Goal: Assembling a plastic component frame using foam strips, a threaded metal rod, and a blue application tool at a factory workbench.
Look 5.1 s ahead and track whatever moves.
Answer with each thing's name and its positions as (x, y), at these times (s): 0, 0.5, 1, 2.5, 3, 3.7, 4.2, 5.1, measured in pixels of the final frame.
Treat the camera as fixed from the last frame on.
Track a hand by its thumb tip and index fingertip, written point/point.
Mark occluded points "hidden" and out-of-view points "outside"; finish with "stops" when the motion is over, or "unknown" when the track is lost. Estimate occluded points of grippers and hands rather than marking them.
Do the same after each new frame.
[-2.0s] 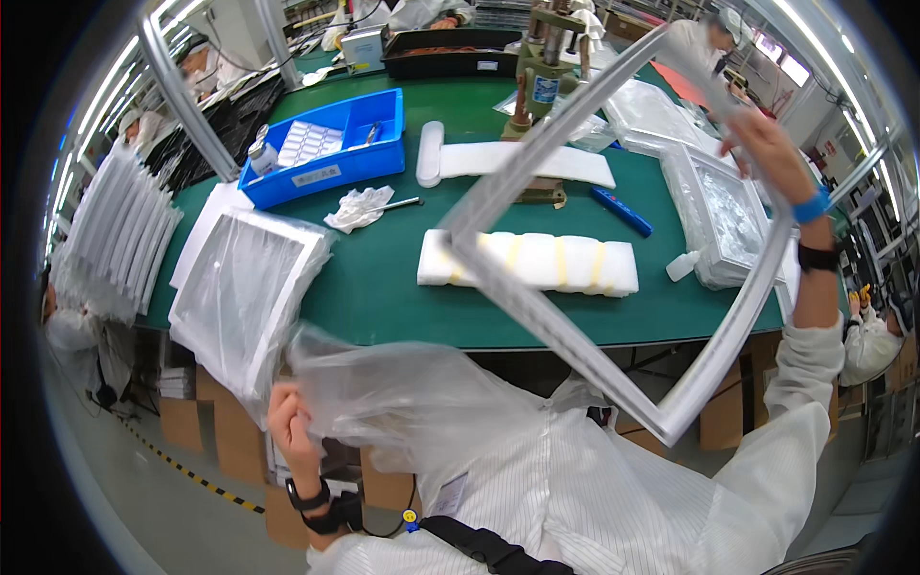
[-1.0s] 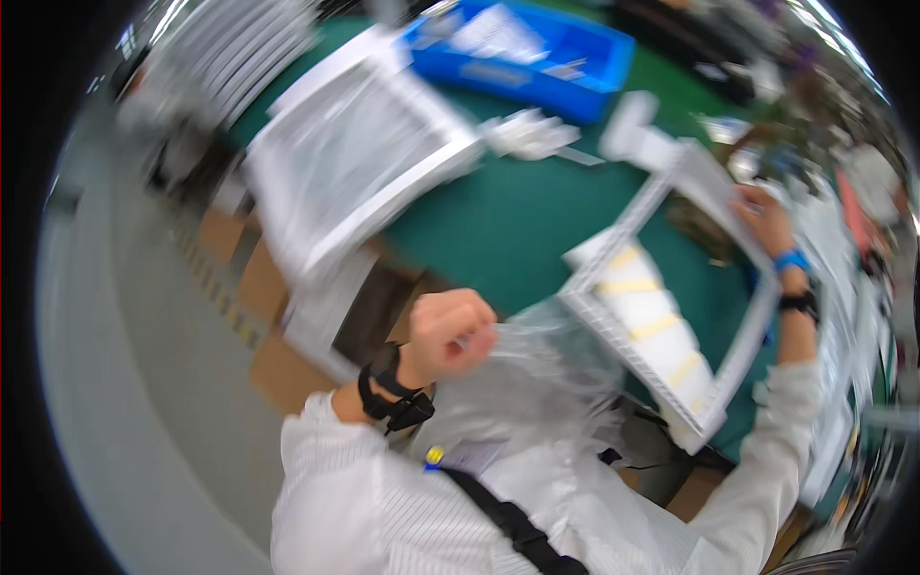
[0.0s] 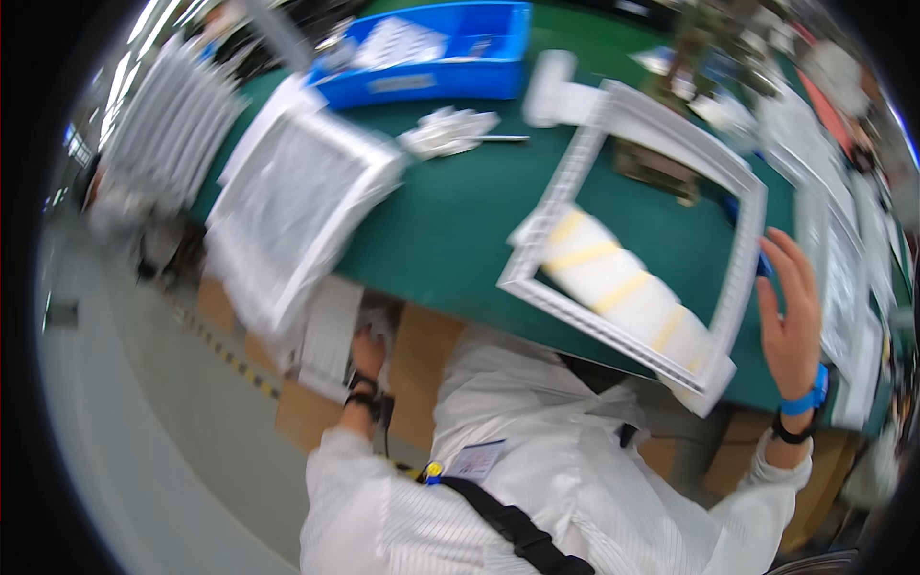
blue pen-shaped tool: (747, 237) (747, 237) (747, 237) (766, 240) (666, 245) (659, 249) (660, 253) (663, 245)
ridged silver metal rod: (500, 139) (500, 139) (500, 139) (587, 176) (620, 231) (617, 238) (619, 242) (602, 198)
left hand: (388, 333)/(375, 322) (585, 352)/(608, 314) (596, 332)/(597, 300) (599, 183)/(603, 173) (606, 226)/(628, 216) (607, 236)/(624, 224) (609, 239)/(626, 228) (578, 165)/(582, 153)
right hand: (774, 286)/(770, 251) (674, 419)/(731, 351) (678, 379)/(721, 312) (759, 253)/(767, 228) (673, 259)/(670, 233) (673, 266)/(666, 229) (670, 268)/(669, 237) (666, 262)/(664, 231)

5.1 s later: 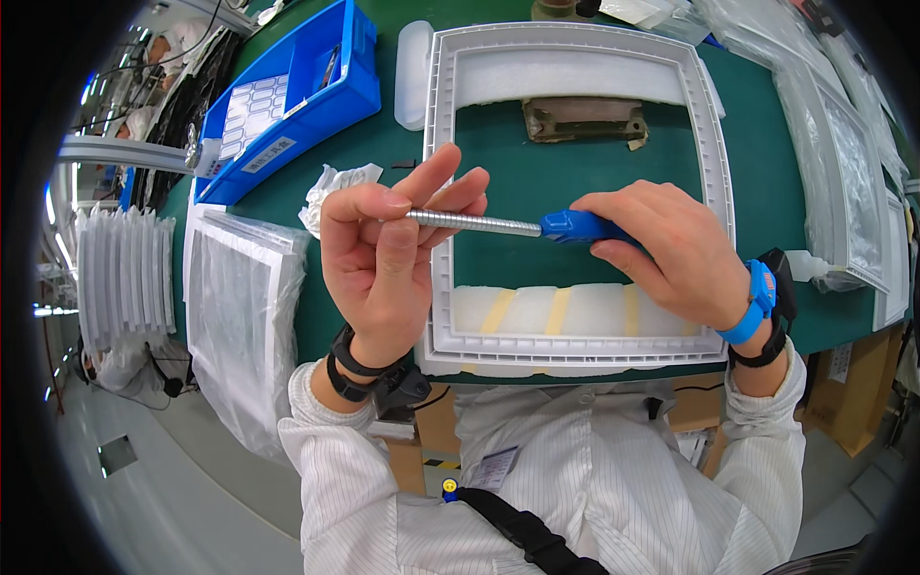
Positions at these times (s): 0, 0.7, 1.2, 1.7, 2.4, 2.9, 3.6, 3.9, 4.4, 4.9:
blue pen-shaped tool: (597, 227) (598, 228) (597, 231) (643, 221) stops
ridged silver metal rod: (474, 223) (481, 223) (482, 227) (590, 219) (676, 166) (672, 182) (658, 189) (678, 199) (686, 210) (675, 233)
left hand: (396, 227)/(395, 206) (408, 231)/(400, 208) (415, 239)/(412, 215) (540, 252)/(540, 214) (525, 186)/(583, 144) (527, 192)/(576, 158) (531, 201)/(559, 162) (536, 205)/(585, 161) (547, 223)/(628, 169) (522, 184)/(563, 144)
right hand: (609, 248)/(590, 210) (600, 248)/(590, 217) (600, 251)/(593, 221) (637, 241)/(614, 175) (663, 115)/(628, 149) (641, 149)/(620, 164) (602, 184)/(593, 176) (619, 200)/(605, 195) (617, 215)/(619, 203) (607, 259)/(591, 233)

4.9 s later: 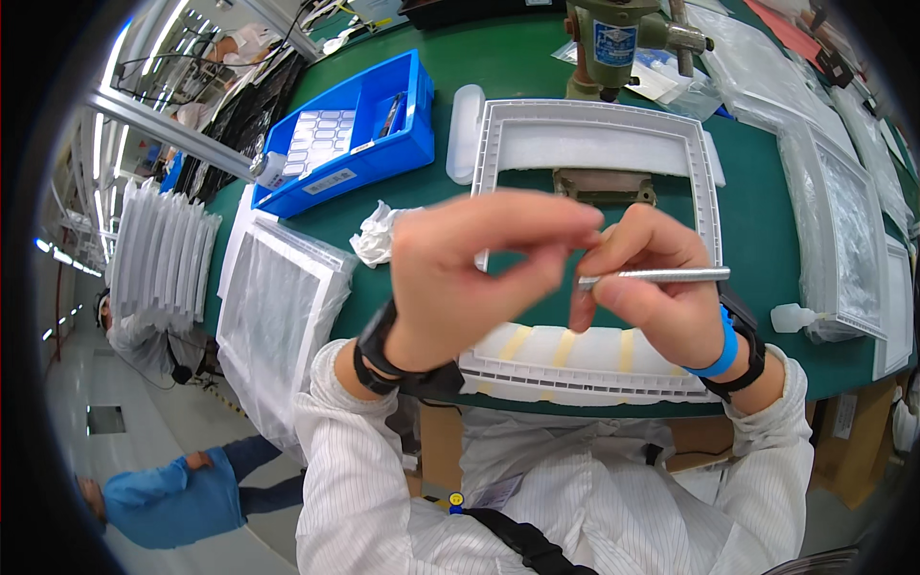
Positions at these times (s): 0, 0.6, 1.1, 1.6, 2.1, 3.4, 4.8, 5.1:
ridged silver metal rod: (654, 276) (688, 211) (693, 211) (689, 210) hidden (692, 214) (705, 305) (702, 330)
left hand: (547, 236)/(577, 209) (454, 218)/(465, 213) (458, 229)/(476, 218) (461, 223)/(471, 212) (451, 198)/(459, 194) (535, 207)/(571, 165) (599, 280)/(658, 259) (590, 297)/(652, 280)
right hand: (603, 293)/(593, 274) (659, 191)/(639, 188) stops

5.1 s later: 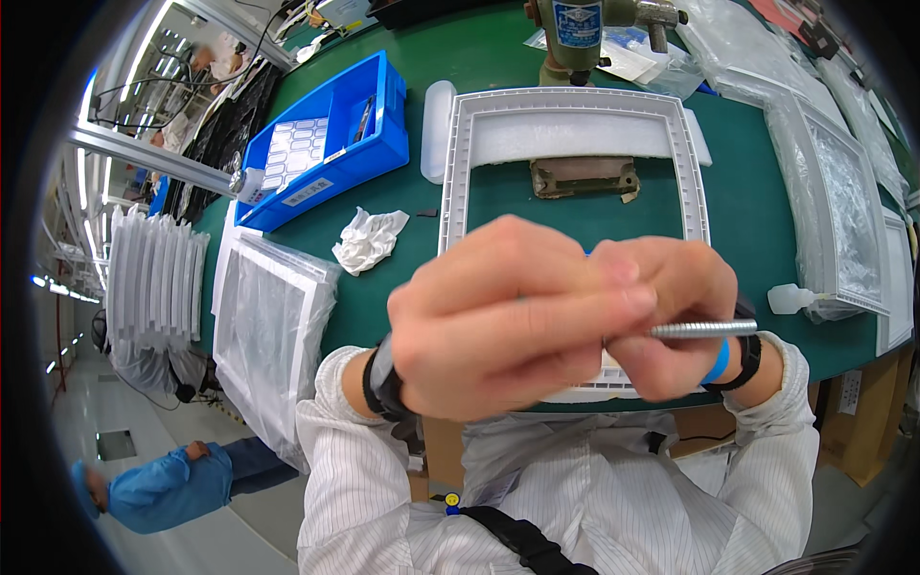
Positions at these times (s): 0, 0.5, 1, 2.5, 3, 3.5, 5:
ridged silver metal rod: (687, 331) (681, 295) (681, 291) (688, 311) (683, 322) (740, 272) (721, 222)
left hand: (563, 300)/(626, 281) (546, 274)/(613, 250) (537, 264)/(587, 241) (559, 299)/(624, 286) (567, 293)/(620, 271) (523, 383)/(544, 374) (555, 391)/(573, 374)
right hand: (603, 342)/(628, 319) (611, 327)/(615, 293) (615, 315)/(595, 281) (616, 326)/(634, 300) (608, 346)/(609, 327) (696, 267)/(687, 240) (690, 207)/(684, 197)

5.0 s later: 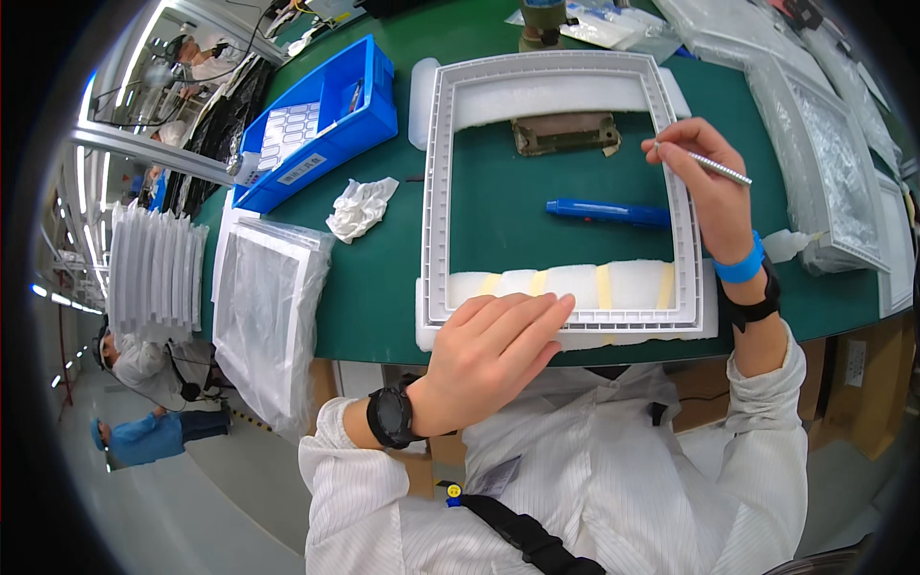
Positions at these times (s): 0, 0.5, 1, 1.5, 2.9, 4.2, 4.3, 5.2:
white rectangular plastic frame: (558, 194) (546, 207) stops
foam pad with yellow tape stripes: (566, 295) (566, 295) (581, 326) (565, 332) stops
ridged silver metal rod: (701, 161) (696, 172) (744, 216) (706, 89) (680, 163) (672, 205) (667, 185) (626, 89)
left hand: (546, 340)/(563, 318) (537, 361)/(562, 339) (532, 365)/(560, 317) (588, 109)/(618, 54) (561, 157)/(596, 106) (555, 149)/(602, 106) (551, 141)/(593, 100) (508, 65)/(508, 64)
right hand: (668, 148)/(662, 140) (658, 161)/(653, 155) (704, 194)/(699, 181) (639, 94)/(629, 75) (608, 185)/(620, 141) (587, 194)/(599, 176) (587, 182)/(594, 159) (597, 92)/(603, 92)

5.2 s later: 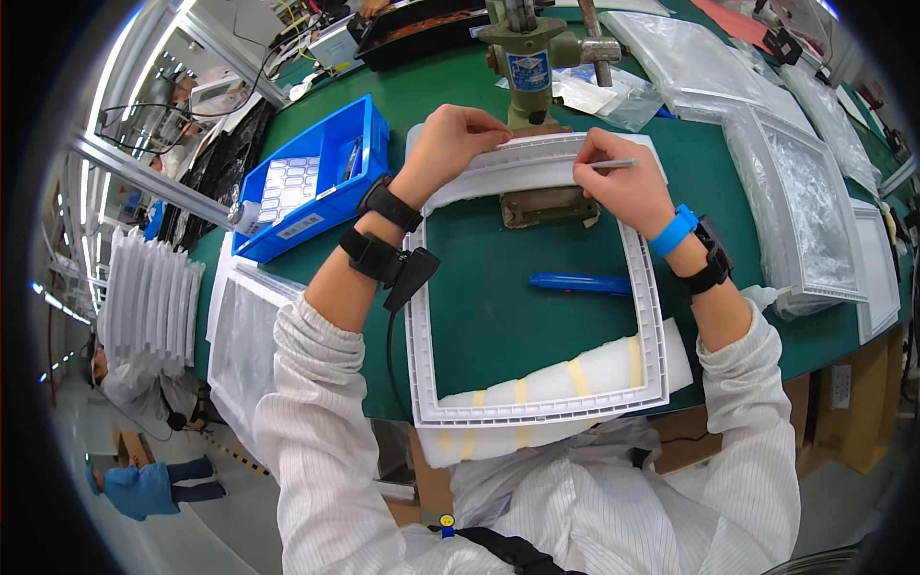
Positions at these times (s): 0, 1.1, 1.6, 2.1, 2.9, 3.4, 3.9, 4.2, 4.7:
ridged silver metal rod: (607, 164) (602, 168) (603, 169) (605, 169) (613, 178) (622, 230) (630, 261) (633, 264) (623, 266)
left hand: (499, 138)/(499, 136) (507, 145)/(507, 138) (506, 145)/(505, 138) (500, 152)/(503, 142) (532, 209)/(553, 166) (525, 239)/(557, 193) (530, 255)/(568, 211) (537, 257)/(571, 218) (521, 262)/(552, 225)
right hand: (580, 168)/(585, 167) (581, 170)/(587, 166) (581, 172)/(587, 166) (581, 171)/(587, 166) (578, 182)/(570, 177) (577, 237)/(575, 214) (579, 274)/(585, 248) (582, 278)/(594, 255) (554, 284)/(564, 255)

